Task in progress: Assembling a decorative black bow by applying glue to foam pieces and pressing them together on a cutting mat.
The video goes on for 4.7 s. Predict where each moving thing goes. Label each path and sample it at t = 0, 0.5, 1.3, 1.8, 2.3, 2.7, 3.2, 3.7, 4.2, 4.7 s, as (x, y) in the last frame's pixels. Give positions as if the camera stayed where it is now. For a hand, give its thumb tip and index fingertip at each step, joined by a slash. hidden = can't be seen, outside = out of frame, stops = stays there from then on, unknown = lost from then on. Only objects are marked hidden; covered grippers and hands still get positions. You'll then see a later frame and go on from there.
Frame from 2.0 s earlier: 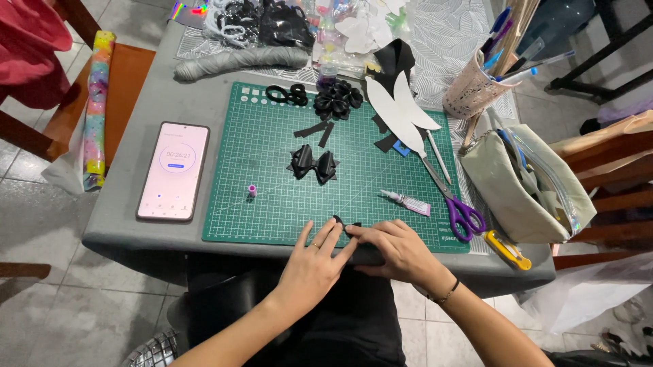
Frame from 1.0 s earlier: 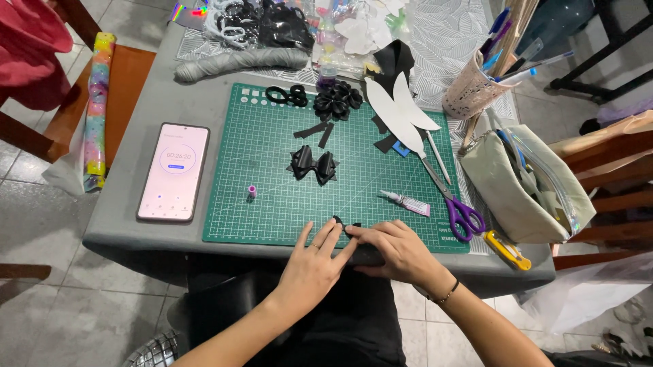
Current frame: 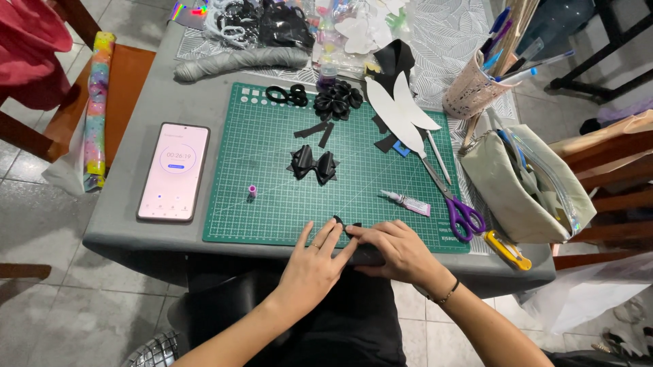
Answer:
right hand: (354, 265)/(361, 240) (354, 267)/(359, 239) (353, 265)/(360, 241) (357, 275)/(357, 238) (368, 242)/(361, 229) (371, 237)/(369, 217) (368, 238)/(353, 227) (365, 245)/(363, 230) (364, 247)/(352, 229) (371, 247)/(359, 229)

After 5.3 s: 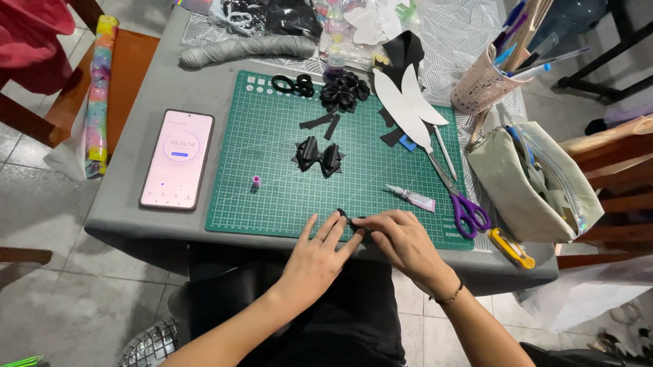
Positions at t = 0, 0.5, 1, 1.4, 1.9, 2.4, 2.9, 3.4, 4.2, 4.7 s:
left hand: (341, 254)/(361, 233) (341, 255)/(362, 232) (342, 257)/(359, 237) (340, 256)/(361, 234) (339, 255)/(360, 232) (336, 257)/(361, 234) (341, 257)/(360, 236) (342, 260)/(358, 237) (346, 259)/(356, 237) (337, 234)/(343, 207)
right hand: (374, 234)/(358, 221) (368, 231)/(373, 230) (362, 234)/(355, 224) (363, 232)/(354, 221) (356, 216)/(355, 221) (375, 202)/(379, 202) (378, 242)/(375, 237) (359, 250)/(355, 230) (374, 230)/(368, 220) (370, 233)/(368, 221)

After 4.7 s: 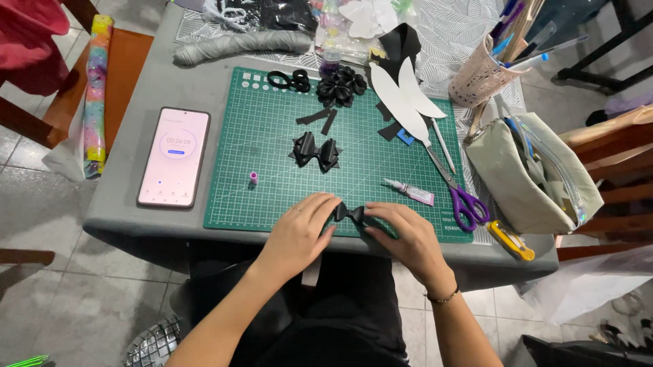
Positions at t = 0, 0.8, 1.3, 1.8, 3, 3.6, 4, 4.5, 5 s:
small black foam bow: (349, 213) (364, 216) (377, 244) (388, 268) hidden (389, 277) (392, 279) (375, 230) (375, 218)
left hand: (334, 227)/(340, 199) (354, 218)/(349, 194) (370, 268)/(367, 227) (367, 258)/(377, 258) (374, 278)/(379, 275) (379, 275)/(379, 270) (373, 280)/(378, 275) (373, 235)/(363, 194) (374, 230)/(361, 185)
right hand: (367, 225)/(364, 213) (367, 229)/(384, 215) (390, 253)/(412, 256) (408, 263)/(431, 294) (410, 266)/(398, 280) (386, 282)/(412, 289) (386, 287)/(418, 297) (430, 240)/(460, 242) (388, 223)/(427, 208)

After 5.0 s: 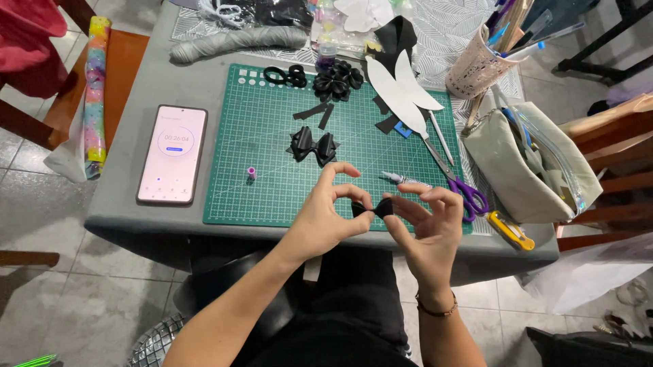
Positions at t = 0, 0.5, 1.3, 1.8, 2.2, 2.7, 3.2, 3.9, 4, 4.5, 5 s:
small black foam bow: (372, 210) (384, 233) (391, 281) (387, 275) (395, 239) (385, 221) (385, 257) (390, 279) (390, 279) (391, 279) (392, 285)
left hand: (372, 222)/(359, 178) (380, 243)/(376, 194) (390, 280)/(388, 246) (380, 279)/(375, 249) (342, 230)/(356, 232) (368, 218)/(364, 214) (373, 254)/(375, 247) (369, 265)/(372, 273) (370, 265)/(373, 273) (372, 264)/(373, 273) (369, 268)/(379, 276)
right hand: (386, 215)/(424, 199) (380, 241)/(439, 228) (435, 317)/(438, 301) (386, 292)/(444, 312) (408, 242)/(454, 237) (396, 223)/(424, 206) (391, 271)/(447, 276) (392, 290)/(438, 321) (388, 286)/(439, 316) (388, 287)/(442, 315) (399, 292)/(440, 317)

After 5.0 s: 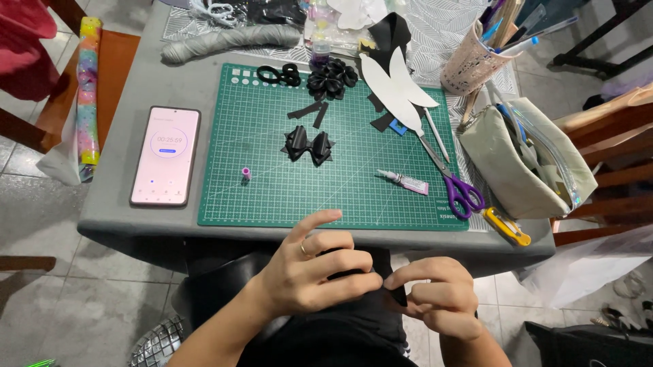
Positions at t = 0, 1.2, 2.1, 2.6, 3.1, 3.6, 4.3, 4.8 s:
small black foam bow: (389, 286) (381, 278) (329, 211) stops
large layered black bow: (308, 147) (308, 147) (308, 147) (306, 144) (328, 162) (320, 162) stops
small glue tube: (406, 182) (406, 182) (406, 182) (396, 179) (399, 173) (376, 157) (353, 165) (351, 165)
left hand: (365, 271)/(375, 277) (371, 268)/(368, 276) (325, 219)/(328, 187) (305, 169)/(308, 133) (322, 175)/(327, 152) (365, 218)/(340, 170) (369, 216)/(344, 174) (369, 215)/(345, 177)
right hand: (396, 293)/(438, 317) (395, 288)/(426, 307) (350, 220)/(349, 220) (396, 189)/(403, 166) (400, 182)/(401, 170) (379, 162)/(388, 155) (361, 169)/(363, 161) (360, 169)/(359, 163)

